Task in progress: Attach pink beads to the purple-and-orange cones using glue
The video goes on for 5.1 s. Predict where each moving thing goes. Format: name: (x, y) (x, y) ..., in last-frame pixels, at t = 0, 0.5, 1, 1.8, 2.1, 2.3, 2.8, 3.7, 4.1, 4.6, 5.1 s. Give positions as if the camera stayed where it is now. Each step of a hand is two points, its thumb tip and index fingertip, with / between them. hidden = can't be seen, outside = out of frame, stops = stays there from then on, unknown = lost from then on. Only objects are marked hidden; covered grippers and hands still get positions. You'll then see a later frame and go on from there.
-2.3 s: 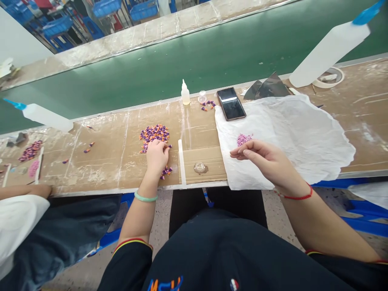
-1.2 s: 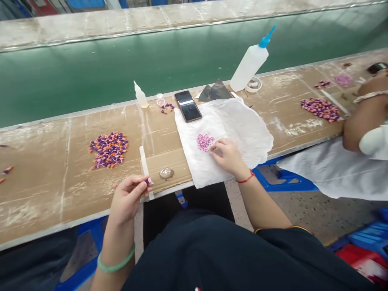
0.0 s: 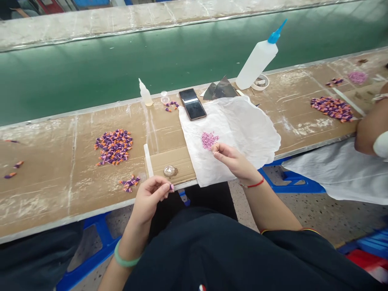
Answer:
purple-and-orange cone: (172, 188) (194, 181) (194, 184) (189, 182) (190, 181) (190, 181) (159, 180) (157, 181) (162, 183) stops
left hand: (173, 183)/(171, 188) (193, 178)/(197, 183) (195, 180)/(191, 188) (192, 177)/(186, 186) (186, 179)/(186, 188) (186, 178)/(186, 187) (162, 182)/(159, 182) (159, 185)/(156, 184) (163, 189)/(160, 185) (166, 189)/(163, 186) (167, 188)/(164, 187)
right hand: (213, 152)/(216, 157) (200, 173)/(201, 182) (198, 175)/(201, 182) (199, 175)/(196, 182) (195, 179)/(198, 184) (195, 180)/(197, 184) (181, 173)/(185, 174) (169, 175)/(173, 175) (170, 182)/(172, 184) (171, 185)/(173, 187) (171, 183)/(178, 187)

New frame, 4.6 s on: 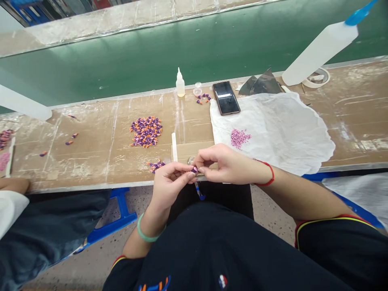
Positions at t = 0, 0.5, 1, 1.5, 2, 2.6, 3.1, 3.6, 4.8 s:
purple-and-orange cone: hidden hidden hidden hidden hidden (159, 144) (182, 164) hidden (218, 174)
left hand: (198, 173)/(192, 171) (200, 172)/(194, 172) (190, 169)/(186, 168) (147, 149)/(147, 148) (147, 145)/(148, 147) (163, 148)/(156, 147) (187, 165)/(180, 164) (212, 170)/(210, 168) (223, 168)/(216, 173)
right hand: (201, 172)/(203, 174) (202, 169)/(209, 174) (213, 154)/(210, 159) (224, 150)/(220, 154) (229, 148)/(228, 153) (256, 142)/(251, 144) (243, 150)/(244, 152) (241, 151)/(243, 156) (221, 167)/(220, 172)

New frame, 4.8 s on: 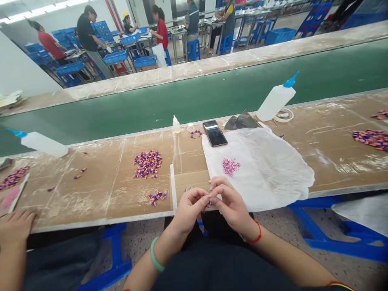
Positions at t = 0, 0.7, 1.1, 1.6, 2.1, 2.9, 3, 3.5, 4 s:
purple-and-orange cone: (209, 203) (208, 199) (206, 204) (207, 199) (204, 198) (184, 196) (184, 196) (185, 198) (188, 200)
left hand: (211, 197)/(209, 202) (210, 197)/(206, 204) (210, 196)/(205, 204) (205, 197)/(204, 205) (200, 197)/(201, 202) (185, 196)/(184, 198) (186, 197)/(184, 198) (187, 202)/(184, 199) (190, 206)/(187, 203)
right hand: (211, 196)/(211, 202) (212, 196)/(214, 203) (212, 196)/(215, 204) (211, 196)/(214, 202) (209, 196)/(211, 201) (191, 190)/(196, 192) (192, 190)/(196, 192) (188, 195)/(195, 197) (194, 200)/(197, 204)

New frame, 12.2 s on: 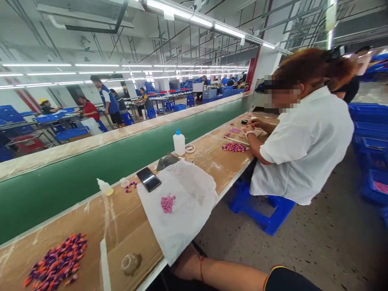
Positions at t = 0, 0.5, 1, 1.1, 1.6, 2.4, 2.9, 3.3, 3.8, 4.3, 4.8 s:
right hand: (169, 270)/(160, 249) (194, 283)/(215, 290) (195, 288)/outside (192, 284)/outside (179, 214)/(179, 217) (174, 213)/(177, 217) (172, 213)/(173, 218) (147, 258)/(152, 266) (151, 271)/(151, 285) (156, 282)/outside outside

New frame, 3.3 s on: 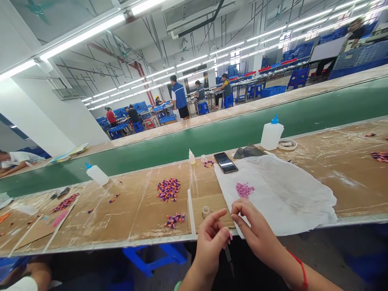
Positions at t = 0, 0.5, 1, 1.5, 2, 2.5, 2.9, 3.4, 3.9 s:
purple-and-orange cone: (230, 237) (238, 252) (236, 257) (232, 253) (224, 250) (222, 244) (222, 241) (219, 242) (218, 239)
left hand: (228, 228)/(227, 213) (236, 243)/(235, 225) (235, 248)/(234, 242) (230, 244)/(228, 245) (221, 235)/(223, 243) (219, 231)/(218, 241) (220, 228)/(218, 234) (218, 230)/(220, 241) (216, 234)/(217, 246)
right hand: (233, 212)/(235, 221) (236, 223)/(237, 231) (240, 233)/(227, 237) (229, 239)/(232, 249) (223, 238)/(224, 242) (226, 231)/(227, 238) (226, 233)/(229, 241) (224, 232)/(226, 241) (222, 231)/(223, 237)

